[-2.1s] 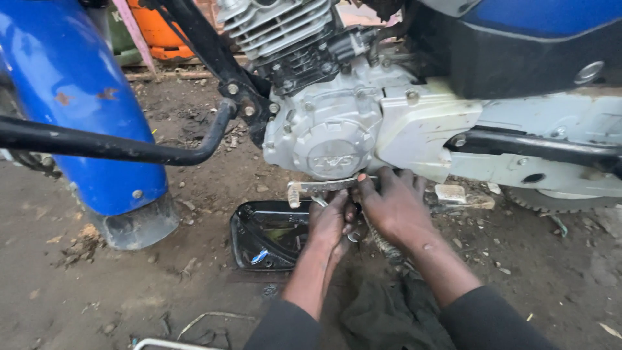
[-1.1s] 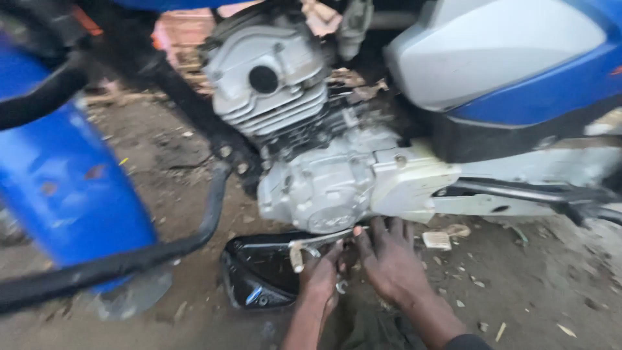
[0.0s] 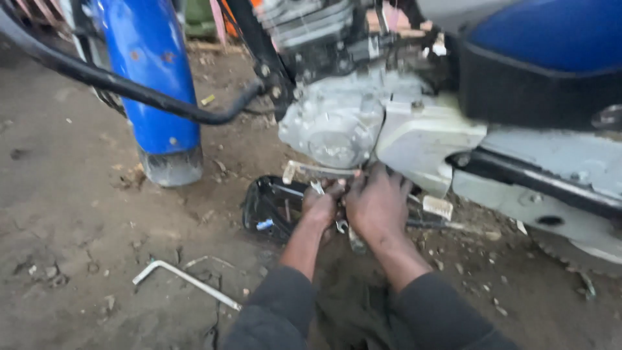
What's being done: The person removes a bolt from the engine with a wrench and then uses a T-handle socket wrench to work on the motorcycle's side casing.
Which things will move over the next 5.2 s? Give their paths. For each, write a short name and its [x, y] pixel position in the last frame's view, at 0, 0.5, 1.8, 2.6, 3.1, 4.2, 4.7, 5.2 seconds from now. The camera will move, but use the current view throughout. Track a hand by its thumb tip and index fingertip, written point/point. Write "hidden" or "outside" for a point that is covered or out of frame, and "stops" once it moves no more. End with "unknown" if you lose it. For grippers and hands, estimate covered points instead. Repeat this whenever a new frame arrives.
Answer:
small silver open-end wrench: [329, 206] [334, 201] hidden [348, 205] [340, 203] [332, 204] [339, 204] [346, 204]
left hand: [349, 184]/[347, 182] [349, 179]/[349, 179] [352, 184]/[352, 185] [352, 183]/[360, 191] [354, 188]/[351, 185] [353, 179]/[355, 174] [358, 183]/[351, 169] [354, 188]/[359, 191]

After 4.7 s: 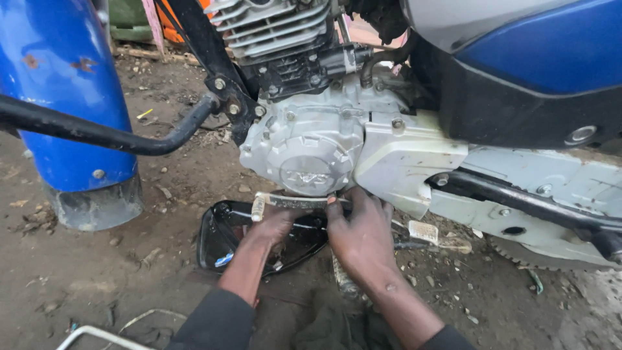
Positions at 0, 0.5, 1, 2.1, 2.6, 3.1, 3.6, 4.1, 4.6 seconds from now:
small silver open-end wrench: [303, 235] [311, 234] [318, 233] [316, 245] [310, 230] [299, 224] [324, 229] [289, 244] [319, 227]
left hand: [321, 208]/[312, 193] [317, 213]/[322, 216] [317, 204]/[321, 215] [336, 222]/[335, 226] [327, 207]/[331, 213] [326, 200]/[329, 203] [330, 206]/[335, 208] [335, 211]/[341, 193] [332, 212]/[335, 213]
right hand: [330, 202]/[337, 202] [335, 198]/[339, 194] [335, 196]/[339, 193] [354, 208]/[354, 213] [338, 202]/[345, 204] [340, 189]/[348, 188] [349, 197]/[356, 192] [353, 198]/[354, 190] [352, 205]/[356, 189]

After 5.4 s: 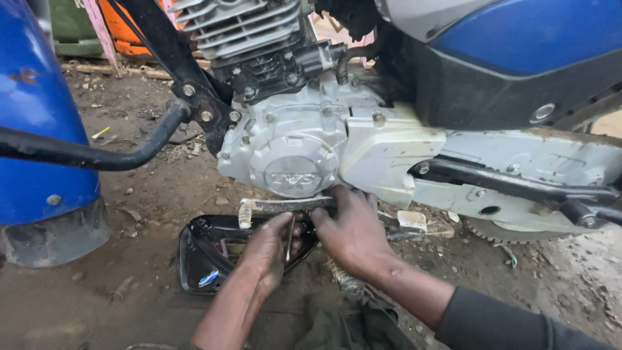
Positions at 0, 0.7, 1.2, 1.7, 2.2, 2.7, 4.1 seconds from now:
small silver open-end wrench: [290, 239] [279, 226] [290, 234] [278, 223] [280, 223] [292, 233] [294, 233]
left hand: [293, 212]/[299, 215] [310, 214]/[306, 220] [312, 219]/[309, 217] [316, 205]/[310, 216] [317, 201]/[311, 205] [309, 211]/[311, 218] [303, 197]/[313, 206]

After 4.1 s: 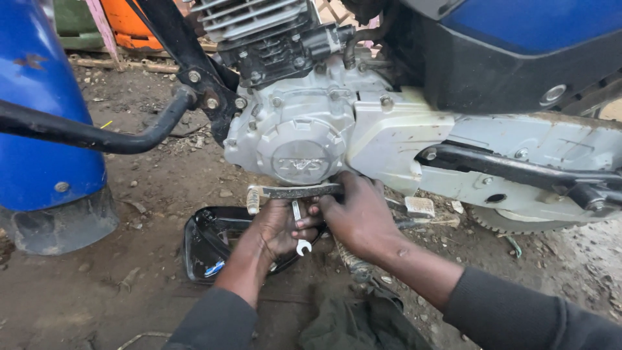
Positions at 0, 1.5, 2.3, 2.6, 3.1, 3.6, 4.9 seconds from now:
small silver open-end wrench: [299, 226] [302, 225] [302, 232] [305, 233] [302, 231] [304, 233] [284, 284]
metal gear shift lever: [311, 191] [310, 186] [313, 191] [312, 194] [311, 190] [313, 191] [218, 227]
left hand: [309, 189]/[318, 198] [310, 189]/[315, 196] [303, 198]/[312, 196] [306, 195]/[316, 194] [310, 194]/[309, 199] [312, 200]/[315, 205] [280, 251]/[280, 251]
right hand: [322, 204]/[330, 195] [321, 199]/[326, 189] [327, 201]/[325, 197] [320, 208]/[328, 196] [325, 201]/[331, 189] [324, 204]/[331, 193] [268, 243]/[259, 267]

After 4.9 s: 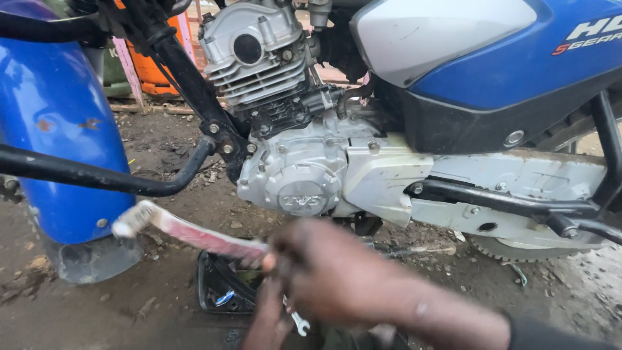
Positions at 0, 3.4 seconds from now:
small silver open-end wrench: [294, 314] [216, 289]
left hand: [290, 279]/[289, 280] [225, 279]/[235, 265]
right hand: [281, 264]/[272, 286] [251, 265]/[241, 269]

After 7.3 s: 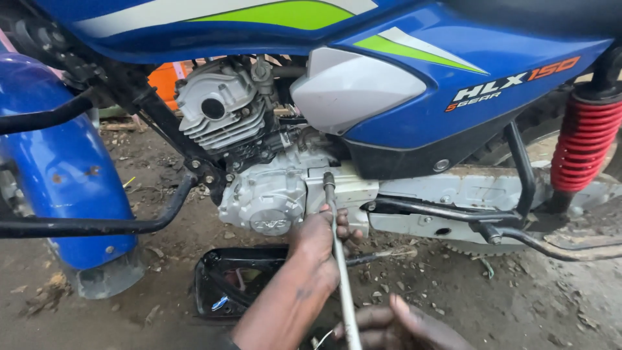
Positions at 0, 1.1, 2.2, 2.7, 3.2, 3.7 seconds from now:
L-shaped metal socket wrench: [340, 261] [348, 265] [329, 247] [339, 246] [346, 266] [341, 246]
left hand: [330, 218]/[342, 205] [355, 221]/[356, 217] [329, 211]/[334, 207] [333, 203]/[345, 208] [342, 220]/[357, 220] [337, 221]/[348, 214]

